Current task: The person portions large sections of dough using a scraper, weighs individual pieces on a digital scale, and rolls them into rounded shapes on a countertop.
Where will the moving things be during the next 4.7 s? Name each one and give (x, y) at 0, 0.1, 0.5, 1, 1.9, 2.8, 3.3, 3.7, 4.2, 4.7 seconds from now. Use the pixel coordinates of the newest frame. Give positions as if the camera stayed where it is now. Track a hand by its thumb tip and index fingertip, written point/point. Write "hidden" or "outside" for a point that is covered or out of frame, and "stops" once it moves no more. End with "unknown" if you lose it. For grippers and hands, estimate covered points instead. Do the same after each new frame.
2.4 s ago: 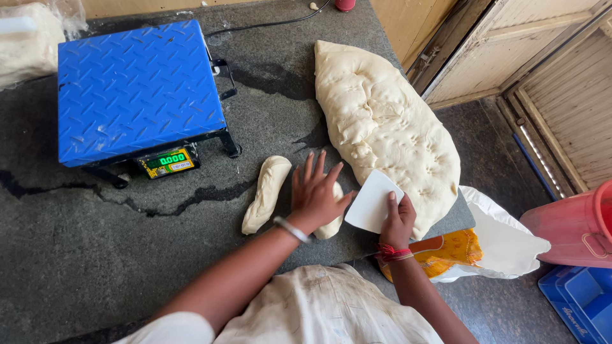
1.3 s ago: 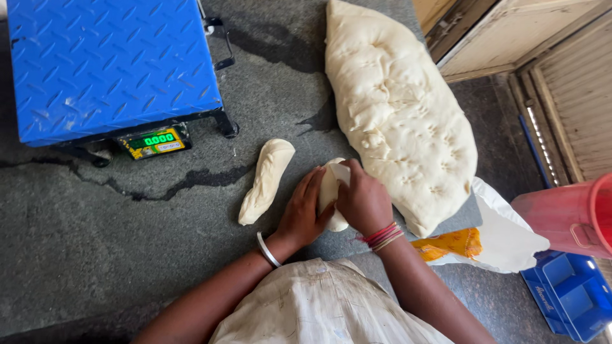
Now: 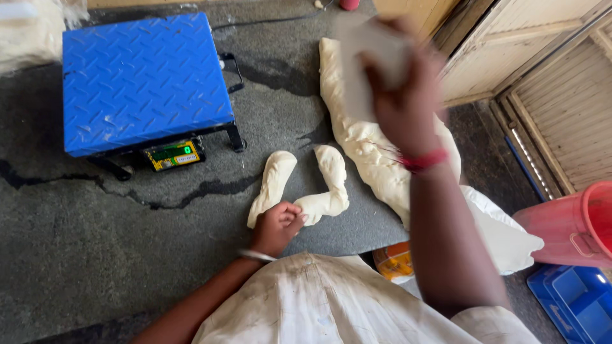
white plastic dough scraper: (368, 65) (409, 73) (321, 160) (340, 202) (354, 208) (370, 204) (361, 202) (369, 198) (367, 193) (305, 183)
rounded dough lump: (332, 186) (327, 182) (329, 192) (330, 165) (330, 165) (334, 191) (321, 207) (331, 151) (334, 198) (326, 208)
thick oblong dough piece: hidden hidden hidden (305, 222) (169, 95) stops
left hand: (305, 218)/(301, 214) (292, 223)/(291, 220) (317, 236)/(307, 199) (300, 234)/(304, 213) (304, 217)/(315, 213) (336, 194)/(326, 178) (322, 225)/(308, 198) (327, 154)/(329, 139) (316, 217)/(314, 206) (310, 216)/(305, 214)
right hand: (367, 66)/(387, 36) (404, 90)/(412, 62) (323, 163)/(322, 151) (333, 196)/(333, 185) (355, 198)/(361, 191) (380, 194)/(376, 193) (371, 192)/(365, 193) (382, 190)/(376, 186) (377, 184)/(380, 176) (306, 180)/(310, 175)

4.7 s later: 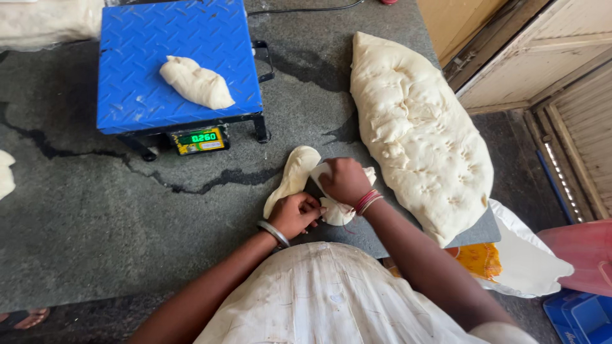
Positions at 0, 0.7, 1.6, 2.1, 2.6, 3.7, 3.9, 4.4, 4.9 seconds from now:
white plastic dough scraper: (322, 177) (337, 160) (376, 218) (374, 211) (465, 149) (361, 146) (408, 149) (377, 211) (370, 216)
rounded dough lump: (342, 205) (347, 191) stops
small dough wedge: hidden (335, 215) (223, 34) (159, 43) stops
slender dough slice: hidden hidden hidden hidden hidden (329, 203) (327, 205) (313, 220) (169, 9)
left hand: (324, 211)/(319, 209) (325, 221)/(317, 214) (185, 67)/(199, 70) (303, 167)/(310, 176) (327, 206)/(325, 211) (313, 188)/(308, 177) (322, 205)/(316, 189) (317, 218)/(310, 212) (202, 117)/(240, 105)
right hand: (324, 174)/(328, 169) (343, 171)/(345, 159) (383, 203)/(383, 199) (381, 195)/(382, 195) (481, 147)/(484, 143) (369, 130)/(382, 120) (407, 137)/(408, 131) (370, 192)/(383, 181) (369, 200)/(375, 197)

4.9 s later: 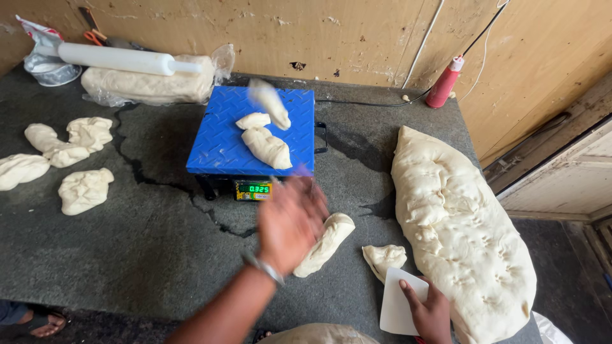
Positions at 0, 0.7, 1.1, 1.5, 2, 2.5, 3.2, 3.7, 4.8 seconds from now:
white plastic dough scraper: (403, 301) (412, 301) (419, 287) (379, 249) (414, 304) (403, 305) (403, 304) (404, 303) (373, 285)
rounded dough lump: (384, 259) (390, 268) (373, 271) (373, 271) (373, 271) (373, 271) (373, 271) (376, 274) hidden
slender dough slice: (270, 103) (279, 128) stops
small round dough bit: hidden hidden hidden hidden (350, 285) (244, 115) (294, 152) stops
left hand: (275, 180)/(305, 176) (386, 284)/(384, 267) (351, 293)/(351, 270) (354, 298)/(349, 278) (350, 294)/(351, 263) (193, 135)/(196, 84) (349, 270)/(351, 228) (367, 304)/(390, 252) (359, 297)/(370, 245)
right hand: (403, 282)/(409, 281) (414, 283)/(419, 281) (421, 269)/(424, 269) (372, 253)/(374, 243) (411, 282)/(421, 283) (404, 287)/(407, 286) (404, 287)/(407, 288) (405, 285)/(410, 286) (367, 273)/(374, 264)

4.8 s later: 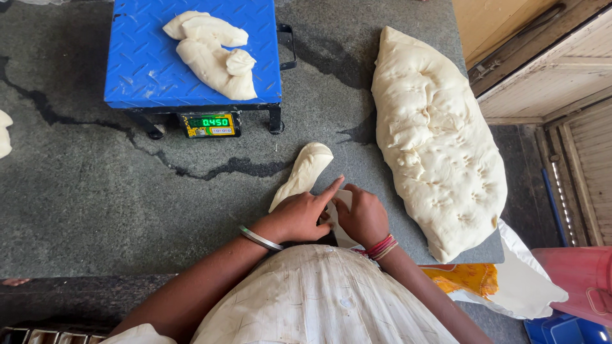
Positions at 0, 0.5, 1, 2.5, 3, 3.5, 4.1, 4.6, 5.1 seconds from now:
white plastic dough scraper: (342, 212) (338, 202) (370, 219) (394, 202) (382, 215) (362, 182) (363, 186) (359, 184) (351, 181)
rounded dough lump: hidden hidden (342, 206) (362, 160) (353, 169) stops
left hand: (329, 227)/(339, 173) (329, 228)/(335, 171) (231, 92)/(167, 32) (349, 181)/(342, 151) (339, 188)/(337, 171) stops
right hand: (337, 202)/(344, 192) (332, 183)/(335, 172) (386, 202)/(389, 200) (424, 197)/(410, 201) (395, 193)/(405, 197) (358, 176)/(370, 177) (356, 180)/(359, 176) (354, 187)/(354, 174) (348, 187)/(349, 175)

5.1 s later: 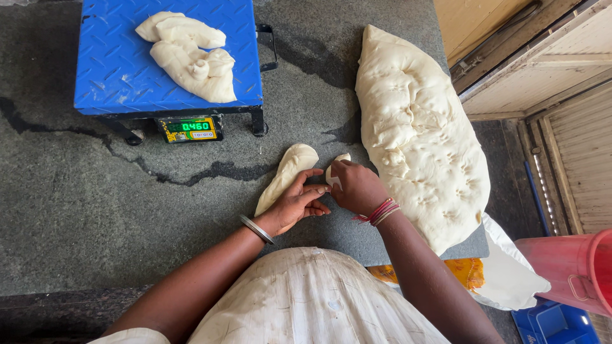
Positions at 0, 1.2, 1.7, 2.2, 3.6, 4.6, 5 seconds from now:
white plastic dough scraper: (337, 183) (353, 214) (350, 214) (347, 222) (376, 229) (361, 222) (357, 221)
long dough strip: (287, 177) (287, 177) (287, 177) (287, 177) (288, 174) outside (146, 40)
thick oblong dough piece: (190, 73) (190, 73) (214, 71) (182, 63) hidden hidden hidden
small dough wedge: (152, 25) (152, 25) (154, 17) (133, 31) hidden hidden hidden
slender dough slice: (193, 32) (193, 32) (209, 33) (167, 34) hidden hidden hidden
left hand: (320, 189)/(322, 174) (292, 156)/(307, 137) (240, 76)/(216, 28) (150, 31)/(153, 19) (293, 221)/(291, 165) outside (215, 107)/(193, 67)
right hand: (333, 189)/(334, 177) (367, 188)/(367, 186) (358, 187)/(359, 188) (358, 194)/(359, 195) (385, 201)/(371, 206) (368, 200)/(360, 202) (369, 200)/(360, 202)

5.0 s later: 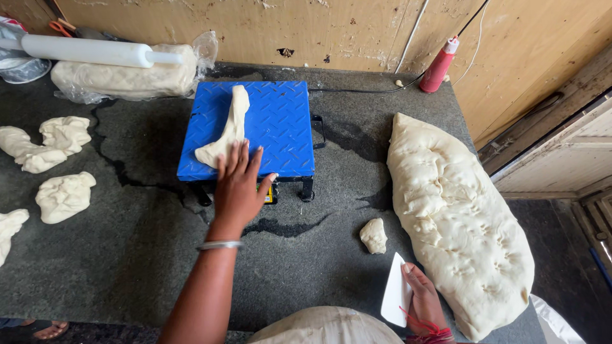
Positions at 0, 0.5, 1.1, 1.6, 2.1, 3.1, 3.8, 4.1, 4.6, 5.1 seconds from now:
white plastic dough scraper: (397, 290) (392, 297) (392, 292) (387, 290) (454, 206) (393, 168) (390, 167) (358, 210) (373, 193) (402, 193)
rounded dough lump: (374, 236) (372, 239) (339, 251) (244, 132) stops
pointed dough chunk: hidden hidden hidden hidden hidden hidden (396, 198) (389, 239) (379, 220) (386, 211)
left hand: (274, 177)/(261, 148) (363, 250)/(364, 231) (355, 249)/(337, 245) (274, 196)/(295, 191) (350, 251)/(342, 234) (363, 256)/(351, 236) (363, 261)/(351, 238) (347, 244)/(337, 222) (332, 238)/(316, 216) (349, 240)/(334, 214)
right hand: (408, 268)/(399, 270) (395, 283)/(394, 266) (397, 279)/(397, 265) (393, 278)/(391, 262) (453, 196)/(458, 188) (391, 173)/(396, 163) (387, 169)/(396, 159) (349, 202)/(361, 191) (365, 197)/(364, 189) (402, 198)/(404, 191)

